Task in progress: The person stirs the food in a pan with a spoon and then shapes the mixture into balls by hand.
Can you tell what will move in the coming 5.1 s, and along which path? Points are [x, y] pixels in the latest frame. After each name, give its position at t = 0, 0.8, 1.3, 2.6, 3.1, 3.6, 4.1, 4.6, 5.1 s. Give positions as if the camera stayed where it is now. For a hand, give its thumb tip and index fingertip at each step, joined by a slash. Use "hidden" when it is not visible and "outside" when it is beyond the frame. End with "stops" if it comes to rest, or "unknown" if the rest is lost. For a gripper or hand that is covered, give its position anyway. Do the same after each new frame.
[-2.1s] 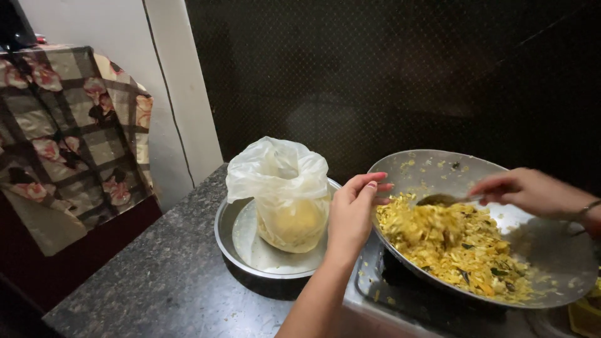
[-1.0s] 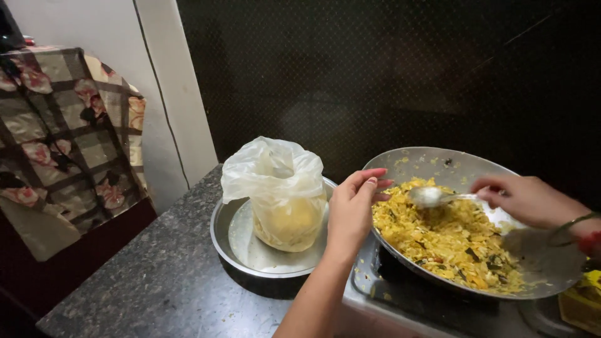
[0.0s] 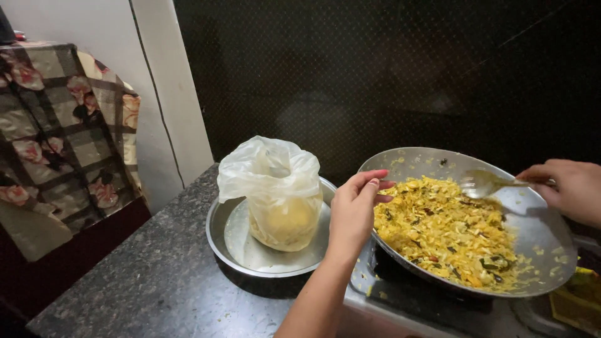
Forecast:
metal spoon: [492, 183] [450, 202] [483, 217] [505, 237] [442, 230] [477, 182] [402, 208] [471, 177] [478, 202]
left hand: [375, 179]/[385, 173] [366, 177]/[378, 171] [368, 177]/[380, 172] [380, 179]/[391, 174] [374, 178]/[387, 173] [368, 179]/[381, 174] [358, 179]/[370, 173] [366, 179]/[377, 173] [366, 179]/[377, 174]
right hand: [529, 186]/[525, 179] [468, 203]/[460, 198] [492, 219]/[484, 214] [534, 238]/[535, 237] [476, 228]/[484, 239] [514, 186]/[511, 180] [450, 205]/[418, 203] [519, 186]/[496, 179] [469, 211]/[452, 207]

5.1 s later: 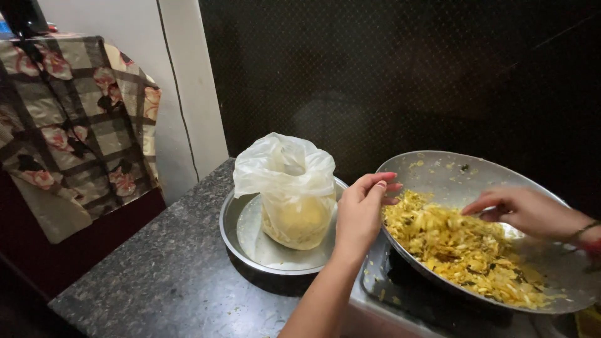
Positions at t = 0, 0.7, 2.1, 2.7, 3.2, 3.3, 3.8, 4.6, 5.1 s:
metal spoon: [495, 210] [504, 247] hidden [463, 207] [522, 206] [498, 200] [425, 228] [471, 210] [489, 217]
left hand: [382, 181]/[394, 176] [391, 180]/[403, 176] [402, 184]/[416, 178] [400, 184]/[412, 179] [390, 182]/[401, 177] [386, 185]/[398, 179] [367, 177]/[379, 167] [373, 181]/[386, 172] [377, 185]/[391, 172]
right hand: [486, 219]/[468, 213] [517, 249]/[503, 245] [501, 266]/[496, 270] [504, 217]/[497, 219] [549, 216]/[553, 204] [540, 210]/[531, 201] [480, 227]/[437, 221] [479, 216]/[463, 209] [534, 226]/[506, 215]

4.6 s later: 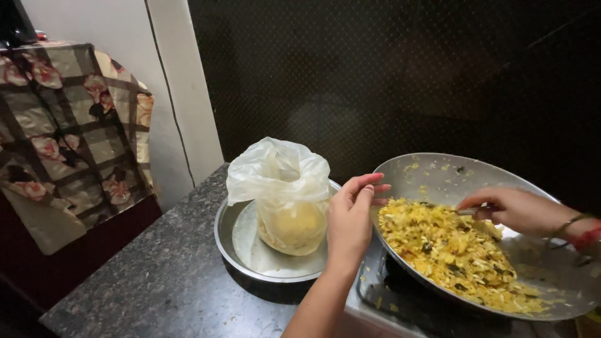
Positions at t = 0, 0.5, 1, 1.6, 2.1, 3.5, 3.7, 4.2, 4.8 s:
metal spoon: [468, 211] [486, 218] [441, 235] [479, 229] [476, 231] hidden hidden hidden hidden
left hand: [368, 186]/[381, 176] [372, 191]/[386, 176] [376, 195]/[390, 177] [373, 195]/[389, 177] [383, 198]/[396, 181] [567, 258]/[539, 186] [553, 252]/[530, 200] [544, 246]/[520, 195] [537, 245]/[510, 194]
right hand: [476, 218]/[460, 210] [531, 226]/[503, 216] [466, 237]/[475, 250] [512, 228]/[516, 224] [517, 236]/[514, 221] [479, 202]/[485, 172] [483, 199]/[491, 166] [467, 220]/[480, 186] [442, 216]/[456, 177]

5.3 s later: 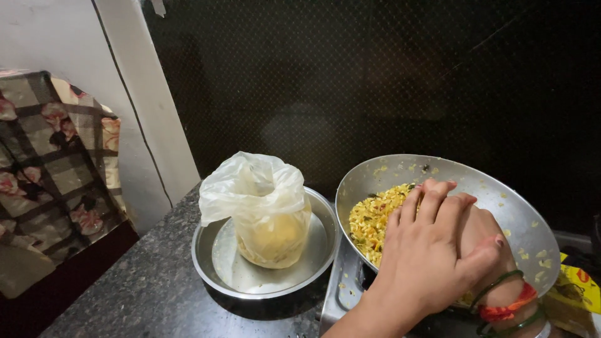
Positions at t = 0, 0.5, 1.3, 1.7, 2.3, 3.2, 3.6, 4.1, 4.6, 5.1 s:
left hand: [497, 248]/[468, 198] [499, 250]/[470, 200] [504, 253]/[473, 203] [508, 255]/[477, 204] [512, 257]/[479, 203] [507, 256]/[475, 202] stops
right hand: [413, 229]/[420, 185] [412, 224]/[425, 188] [419, 235]/[424, 192] [412, 236]/[423, 193] [420, 241]/[428, 202] [419, 249]/[420, 221] [433, 290]/[434, 269] [419, 287]/[422, 260] [425, 260]/[428, 236] [423, 282]/[428, 253]

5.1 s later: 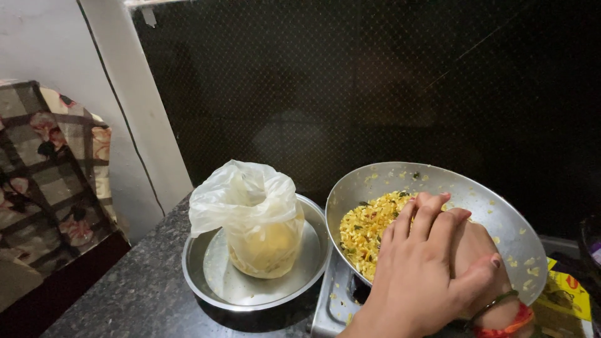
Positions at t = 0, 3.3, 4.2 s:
right hand: [415, 289]/[419, 259] outside/[401, 328] [427, 274]/[426, 244]

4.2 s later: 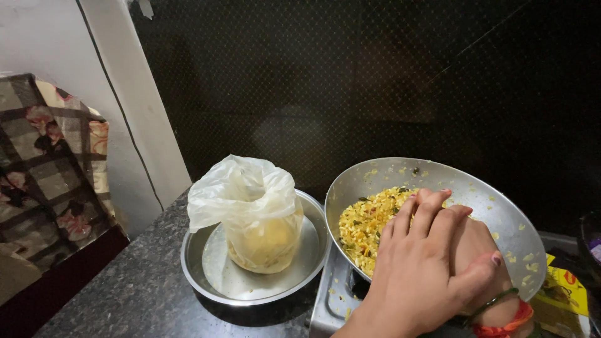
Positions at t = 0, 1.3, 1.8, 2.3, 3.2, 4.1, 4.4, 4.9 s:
left hand: [494, 264]/[461, 209] [495, 264]/[462, 209] [495, 263]/[464, 207] [495, 265]/[463, 210] [488, 254]/[457, 207] stops
right hand: [425, 265]/[424, 235] [436, 266]/[436, 241] [419, 262]/[422, 235] [422, 268]/[425, 229] [404, 231]/[414, 189] [410, 233]/[415, 191] [408, 231]/[415, 192] [407, 229]/[411, 188]

